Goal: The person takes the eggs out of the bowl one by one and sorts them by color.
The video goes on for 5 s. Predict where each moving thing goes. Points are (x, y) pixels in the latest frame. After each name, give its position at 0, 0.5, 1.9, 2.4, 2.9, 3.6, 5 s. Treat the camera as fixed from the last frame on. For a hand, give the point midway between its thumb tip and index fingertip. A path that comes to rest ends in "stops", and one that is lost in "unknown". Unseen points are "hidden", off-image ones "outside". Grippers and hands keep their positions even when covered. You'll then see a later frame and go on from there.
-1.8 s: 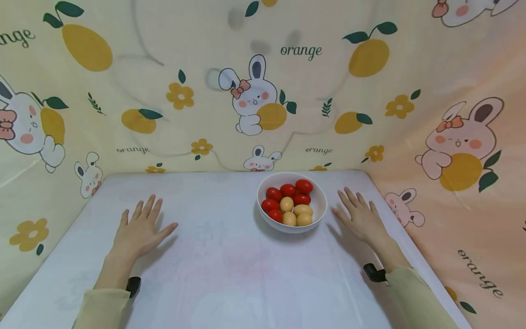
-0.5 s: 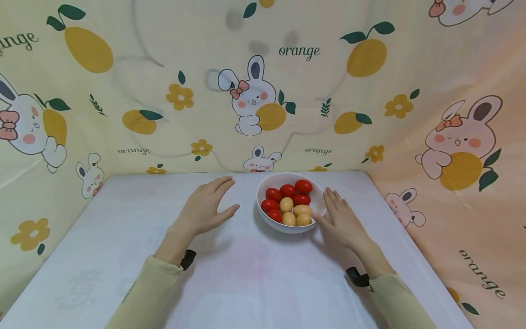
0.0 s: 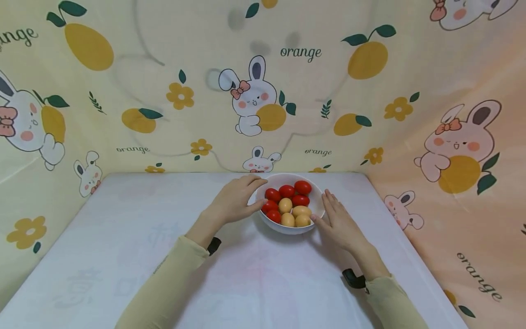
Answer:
small tan egg: (285, 206) (285, 206) (286, 206) (287, 206) (286, 202) (279, 192) (206, 193)
left hand: (271, 192) (288, 199) (294, 208) (293, 206) (293, 203) (285, 193) (212, 194)

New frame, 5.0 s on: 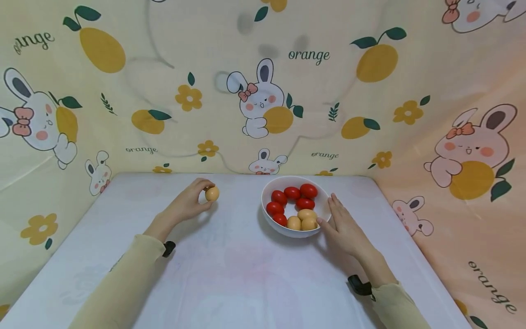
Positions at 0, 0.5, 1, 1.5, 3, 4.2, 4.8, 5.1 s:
small tan egg: (212, 194) (187, 199) (172, 203) stops
left hand: (218, 195) (194, 199) (179, 204) (176, 206) (190, 190) (261, 180) (292, 196) (299, 208)

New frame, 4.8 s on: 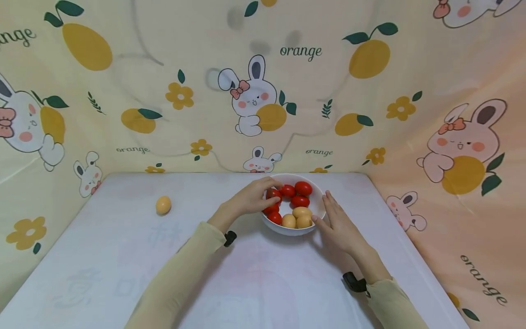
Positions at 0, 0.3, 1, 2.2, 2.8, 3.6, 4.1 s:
small tan egg: (289, 221) (289, 221) (288, 221) (289, 216) (289, 210) (277, 200) (255, 198)
left hand: (286, 195) (294, 206) (298, 219) (297, 216) (297, 210) (284, 201) (262, 199)

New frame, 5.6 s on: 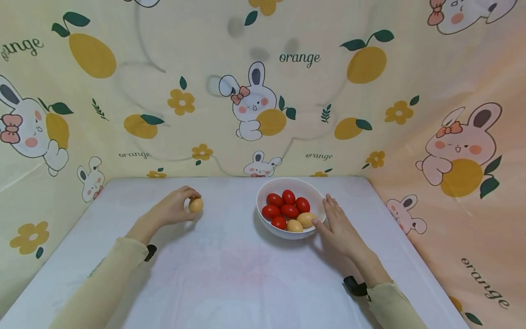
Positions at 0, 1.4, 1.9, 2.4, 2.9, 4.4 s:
small tan egg: (196, 206) (179, 210) stops
left hand: (202, 207) (187, 210) (188, 209) (199, 201) (220, 196) (290, 196)

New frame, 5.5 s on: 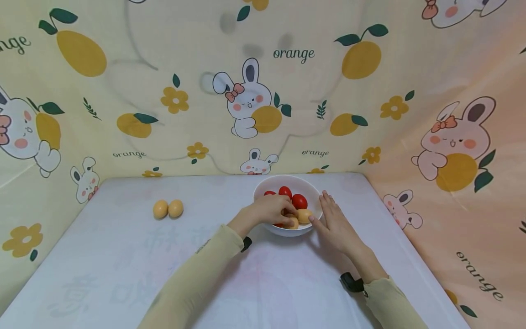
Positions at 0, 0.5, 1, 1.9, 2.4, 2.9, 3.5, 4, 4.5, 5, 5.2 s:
small tan egg: (292, 223) (291, 223) (291, 222) (290, 218) (287, 209) (274, 197) (245, 192) (220, 196) (206, 202) (195, 206) (193, 207)
left hand: (300, 221) (301, 223) (299, 221) (298, 216) (294, 209) (280, 199) (252, 193) (227, 197) (213, 203) (202, 206) (201, 207)

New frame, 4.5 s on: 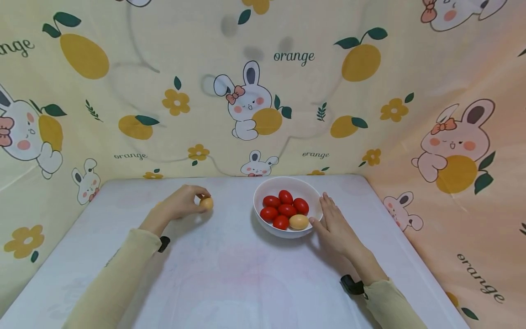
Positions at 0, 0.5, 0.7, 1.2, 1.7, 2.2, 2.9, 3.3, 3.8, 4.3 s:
small tan egg: (206, 204) (195, 208) stops
left hand: (214, 204) (202, 207) (201, 208) (201, 208) (201, 207) (212, 199) (254, 195) (278, 198) (298, 208) (305, 218)

